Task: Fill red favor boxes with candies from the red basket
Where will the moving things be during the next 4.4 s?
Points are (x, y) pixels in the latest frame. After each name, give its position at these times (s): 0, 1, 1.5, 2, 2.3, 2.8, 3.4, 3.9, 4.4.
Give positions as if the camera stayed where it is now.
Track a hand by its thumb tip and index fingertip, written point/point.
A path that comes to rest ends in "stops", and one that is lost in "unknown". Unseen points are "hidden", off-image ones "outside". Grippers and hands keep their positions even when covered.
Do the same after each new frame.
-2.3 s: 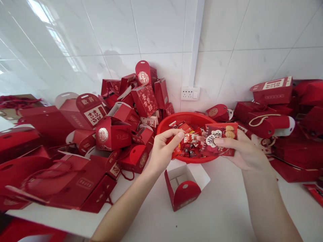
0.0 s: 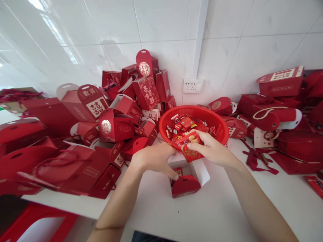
small red favor box with gold emblem: (185, 180) (183, 182) (184, 184) (182, 191) (183, 193) (181, 194) (179, 191) (169, 188) (171, 189)
bunch of candies with red biscuit packet: (191, 145) (184, 176) (184, 176) hidden hidden hidden hidden hidden hidden
left hand: (178, 179)/(178, 163) (175, 186)/(182, 160) (182, 185)/(179, 166) (188, 199)/(180, 175) (180, 189)/(177, 172) (176, 182)/(170, 147) (181, 204)/(177, 176) (169, 200)/(168, 176) (170, 200)/(175, 166)
right hand: (187, 144)/(185, 143) (193, 155)/(198, 159) (197, 173)/(206, 174) (192, 183)/(190, 182) (194, 197)/(188, 176) (195, 207)/(189, 178) (192, 199)/(190, 169) (192, 196)/(191, 170) (194, 192)/(192, 169)

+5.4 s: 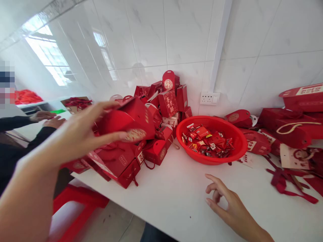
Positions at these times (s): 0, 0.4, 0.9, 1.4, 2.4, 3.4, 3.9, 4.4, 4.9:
small red favor box with gold emblem: (127, 121) (100, 111) (140, 112) (165, 121) (164, 122) (167, 125) stops
left hand: (128, 133)/(117, 105) (100, 110)/(90, 101) (141, 112)/(134, 98) (165, 123)/(168, 109) (163, 119)/(167, 110) (169, 130)/(172, 117) (163, 128)/(175, 115) (173, 127)/(174, 115) (176, 124)/(176, 117)
right hand: (208, 197)/(204, 177) (208, 196)/(203, 177) (209, 195)/(202, 178) (209, 196)/(202, 182) (208, 196)/(201, 191) (211, 197)/(202, 192) stops

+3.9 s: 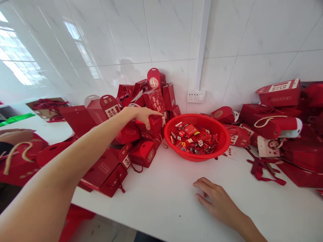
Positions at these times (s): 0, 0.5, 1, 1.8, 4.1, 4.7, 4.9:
left hand: (149, 130)/(162, 115) (159, 127)/(161, 115) (163, 124)/(163, 117) (185, 149)/(193, 146) (185, 138)/(183, 135) (193, 137)/(194, 134) (198, 145)/(198, 146)
right hand: (199, 194)/(192, 190) (199, 193)/(192, 190) (200, 193)/(193, 189) (201, 191)/(194, 185) (202, 188)/(196, 183) (206, 183)/(200, 179) (213, 174)/(208, 171)

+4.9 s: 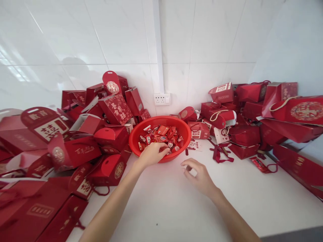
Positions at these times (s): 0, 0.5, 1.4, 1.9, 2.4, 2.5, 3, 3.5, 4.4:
red favor box with rope handle: (222, 118) (222, 118) (183, 200) (160, 193) (154, 194) (155, 192) (162, 193) (162, 192) (163, 187)
left hand: (168, 148)/(169, 149) (167, 149)/(170, 151) (177, 166)/(177, 172) (163, 173)/(149, 184) (145, 177)/(160, 170) (142, 175)/(158, 171) (140, 191)/(153, 168) (150, 185)/(154, 184) (146, 174)/(142, 172)
right hand: (183, 172)/(179, 171) (218, 124)/(225, 125) (191, 186)/(184, 188) (173, 201)/(167, 195) (163, 193)/(165, 192) (169, 188)/(171, 189) (173, 192)/(165, 168) (169, 200)/(171, 169) (172, 169)/(170, 164)

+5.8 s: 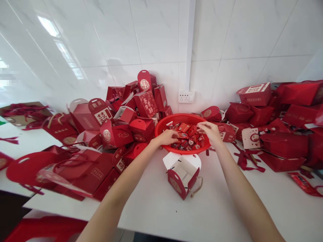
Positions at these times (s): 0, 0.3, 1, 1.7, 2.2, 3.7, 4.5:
bunch of red and white wrapped candies: hidden hidden hidden (192, 125) (196, 125) (201, 126) (201, 127)
left hand: (178, 140)/(179, 140) (176, 142)/(183, 135) (179, 141)/(182, 136) (187, 128)/(188, 125) (190, 135)/(190, 122) (183, 130)/(180, 128) (181, 141)/(186, 139)

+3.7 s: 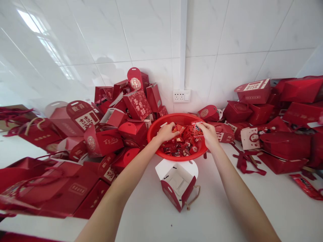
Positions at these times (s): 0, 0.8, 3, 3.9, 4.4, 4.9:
bunch of red and white wrapped candies: (197, 128) (198, 130) (202, 127) (189, 134) (188, 135) (189, 140)
small dark wrapped candy: hidden hidden hidden (167, 130) (162, 133) (162, 135)
left hand: (179, 133)/(175, 130) (177, 144)/(182, 141) (198, 142)/(201, 141) (181, 133)/(177, 130) (175, 134)/(170, 132) (169, 137)/(169, 132)
right hand: (195, 122)/(193, 124) (196, 122)/(194, 124) (202, 119)/(202, 124) (179, 134)/(181, 130) (181, 139)/(181, 130) (184, 143)/(180, 140)

